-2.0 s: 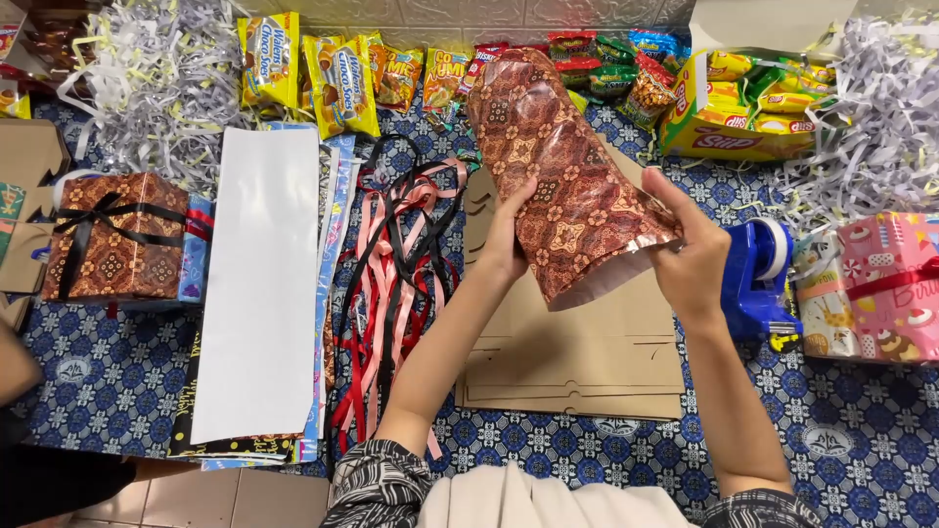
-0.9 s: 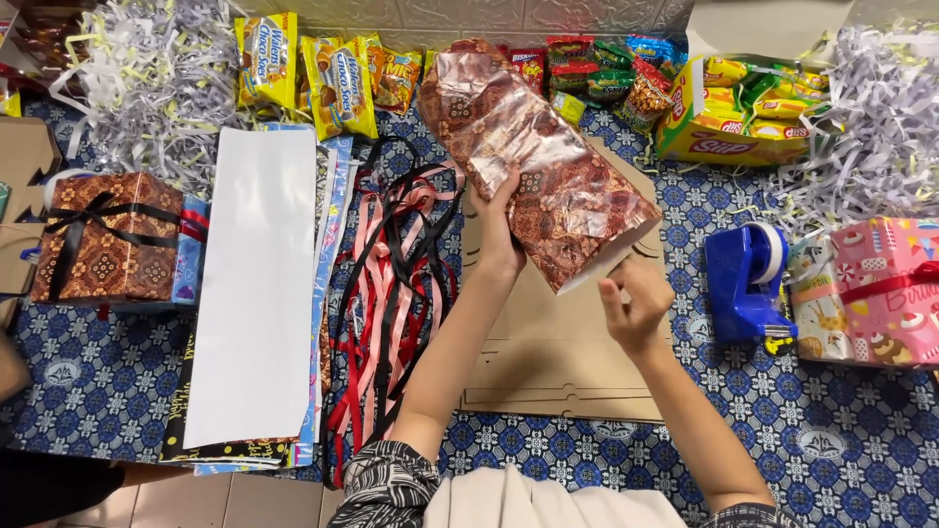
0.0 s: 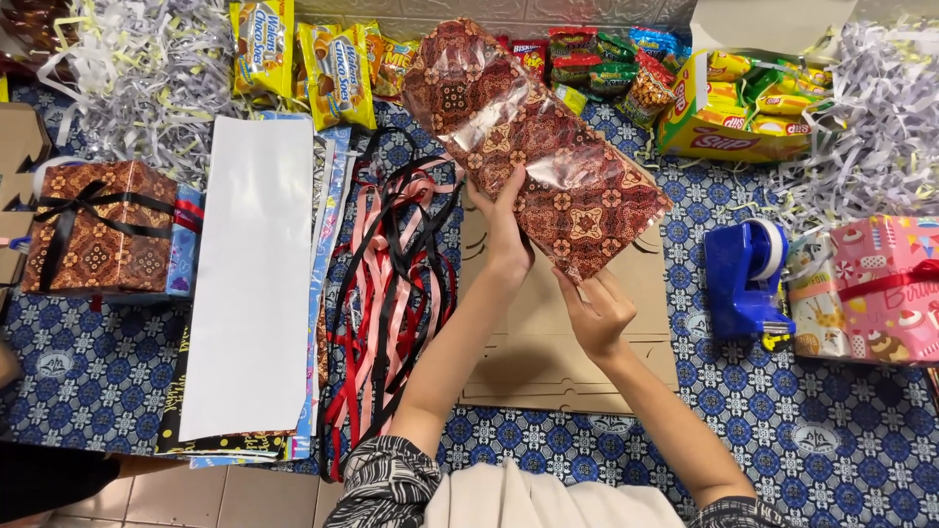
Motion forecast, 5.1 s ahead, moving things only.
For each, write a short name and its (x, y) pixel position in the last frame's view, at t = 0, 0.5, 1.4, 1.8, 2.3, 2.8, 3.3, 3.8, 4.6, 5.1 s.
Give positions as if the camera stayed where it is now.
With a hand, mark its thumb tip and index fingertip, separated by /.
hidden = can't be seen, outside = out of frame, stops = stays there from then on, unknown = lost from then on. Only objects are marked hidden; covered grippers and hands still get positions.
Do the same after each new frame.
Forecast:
box in brown batik wrapping paper: (531, 150) (526, 150) (513, 140) (516, 137) (580, 149) (603, 162) (601, 176) (595, 174) (582, 174) (589, 166)
left hand: (528, 166)/(471, 182) (500, 147)/(507, 157) (479, 149)/(501, 148) (515, 143)/(477, 144) (570, 185)/(518, 124) (542, 175)/(561, 132) (535, 202)/(559, 130) (537, 213)/(549, 126) (570, 201)/(552, 149) (587, 207)/(564, 153)
right hand: (554, 270)/(567, 285) (541, 293)/(555, 294) (573, 246)/(573, 279) (625, 222)/(642, 227) (617, 209)/(633, 156) (667, 173)/(638, 162) (673, 189)/(674, 145) (666, 198)/(656, 142) (596, 233)/(637, 143) (589, 220)/(644, 134)

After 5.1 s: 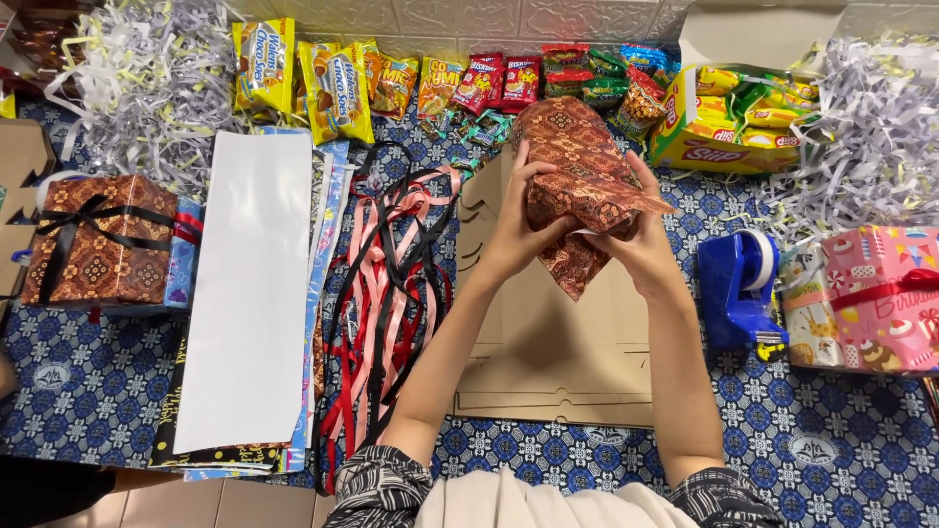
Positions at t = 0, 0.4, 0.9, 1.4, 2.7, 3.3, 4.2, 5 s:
box in brown batik wrapping paper: (580, 179) (583, 168) (587, 156) (607, 140) (560, 181) stops
left hand: (578, 219)/(555, 167) (576, 221)/(560, 171) (563, 242)/(572, 181) (568, 235)/(583, 243) (544, 312)/(556, 287) (545, 318)/(548, 294) (544, 311)/(544, 292) (534, 310)/(545, 291)
right hand: (581, 232)/(632, 148) (586, 226)/(623, 175) (606, 199)/(628, 168) (623, 180)/(640, 165) (581, 299)/(578, 289) (573, 305)/(561, 294) (582, 295)/(575, 300) (564, 297)/(566, 287)

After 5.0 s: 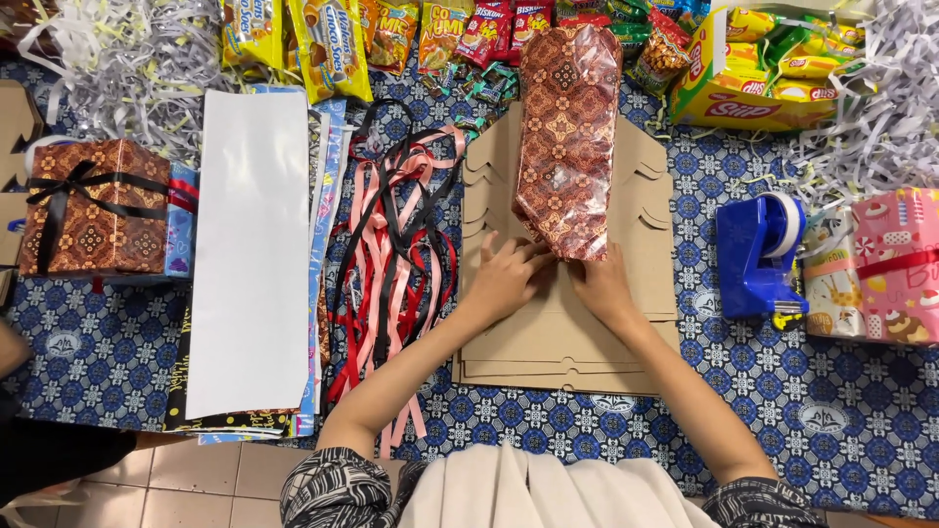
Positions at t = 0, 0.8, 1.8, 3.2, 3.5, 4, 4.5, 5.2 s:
box in brown batik wrapping paper: (566, 142) (568, 144) (567, 130) (568, 115) (571, 113) (556, 115) stops
left hand: (539, 277)/(552, 258) (520, 237)/(558, 189) (557, 227)/(575, 217) (560, 235)/(564, 229) (562, 228)/(571, 224) (559, 243)/(581, 230) (550, 217)/(572, 206) (548, 217)/(572, 206)
right hand: (571, 263)/(574, 253) (589, 218)/(623, 197) (594, 177)/(579, 170) (573, 191)/(576, 164) (585, 206)/(578, 163) (587, 188)/(580, 191) (588, 188)/(580, 197) (579, 201)/(577, 206)

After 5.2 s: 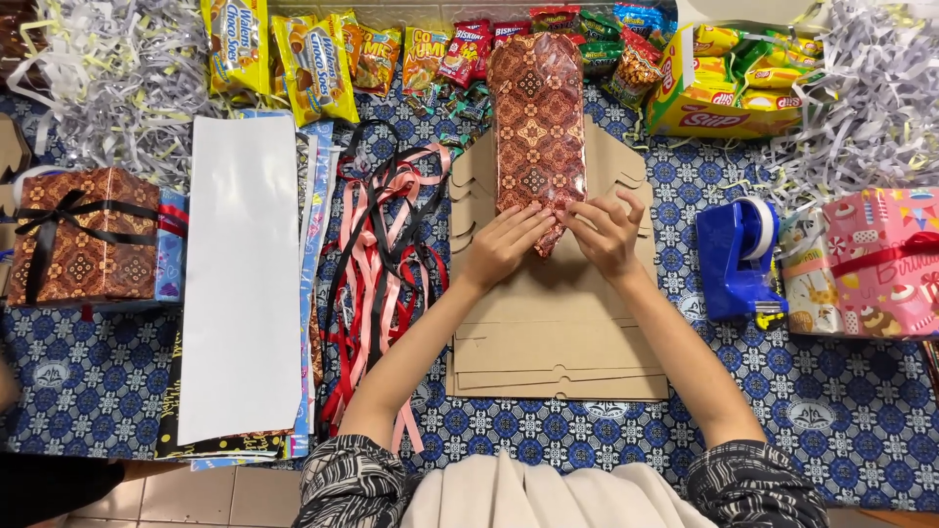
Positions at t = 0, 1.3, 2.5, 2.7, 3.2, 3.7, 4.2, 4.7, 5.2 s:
left hand: (533, 230)/(556, 218) (531, 233)/(555, 223) (559, 257)/(545, 242) (557, 255)/(545, 243) (550, 253)/(539, 245) (537, 252)/(531, 249) (540, 252)/(535, 245) (543, 243)/(513, 229) (540, 239)/(513, 232)
right hand: (564, 213)/(562, 219) (554, 249)/(547, 250) (555, 254)/(579, 246) (552, 251)/(579, 247) (550, 250)/(574, 243) (545, 247)/(552, 247) (554, 241)/(558, 243) (553, 244)/(561, 240) (551, 241)/(583, 235)

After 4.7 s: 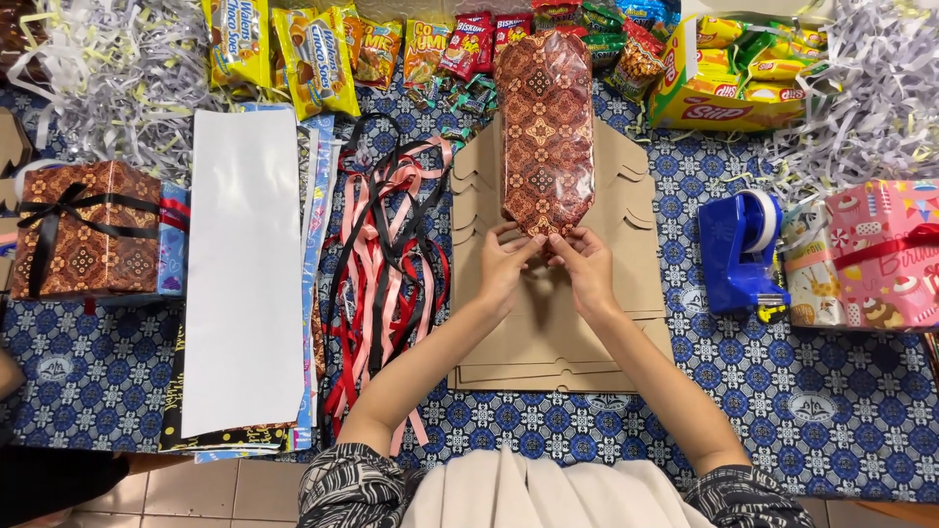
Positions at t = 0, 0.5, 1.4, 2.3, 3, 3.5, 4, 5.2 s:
box in brown batik wrapping paper: (547, 138) (548, 137) (544, 136) (547, 128) (545, 128) (549, 125) (551, 119) (554, 177)
left hand: (543, 236)/(513, 223) (541, 232)/(513, 225) (536, 223)/(524, 172) (524, 197)/(542, 173) (518, 200)/(543, 172) (519, 199)/(546, 176) (530, 190)/(546, 151) (561, 236)/(521, 183)
right hand: (554, 237)/(562, 233) (552, 235)/(584, 227) (551, 220)/(558, 181) (552, 229)/(556, 228) (547, 228)/(553, 229) (547, 209)/(552, 211) (553, 174)/(562, 175) (578, 221)/(577, 213)

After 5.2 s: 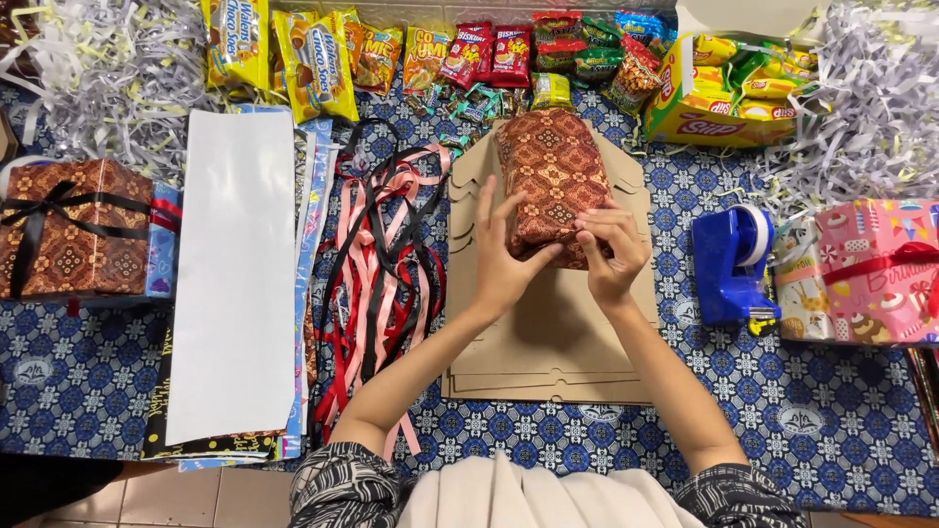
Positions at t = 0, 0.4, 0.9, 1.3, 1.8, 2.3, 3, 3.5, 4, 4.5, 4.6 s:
strip of clear tape: hidden hidden hidden hidden hidden (755, 281) (764, 294) (760, 294) (760, 314) (743, 331) (721, 332)
left hand: (561, 245)/(522, 192) (554, 258)/(508, 215) (557, 265)/(511, 220) (547, 265)/(508, 221) (549, 276)/(517, 231) (547, 276)/(516, 232) (549, 275)/(515, 232) (549, 275)/(515, 233) (550, 274)/(518, 233) (546, 272)/(513, 230) (549, 272)/(513, 227)
right hand: (578, 231)/(577, 222) (550, 251)/(553, 250) (559, 250)/(596, 203) (608, 270)/(619, 240) (808, 320)/(801, 305) (766, 293)/(758, 299) (773, 306)/(769, 310) (769, 314)/(758, 315) (763, 323)/(758, 326) (754, 352)/(745, 352) (731, 353)/(720, 348)

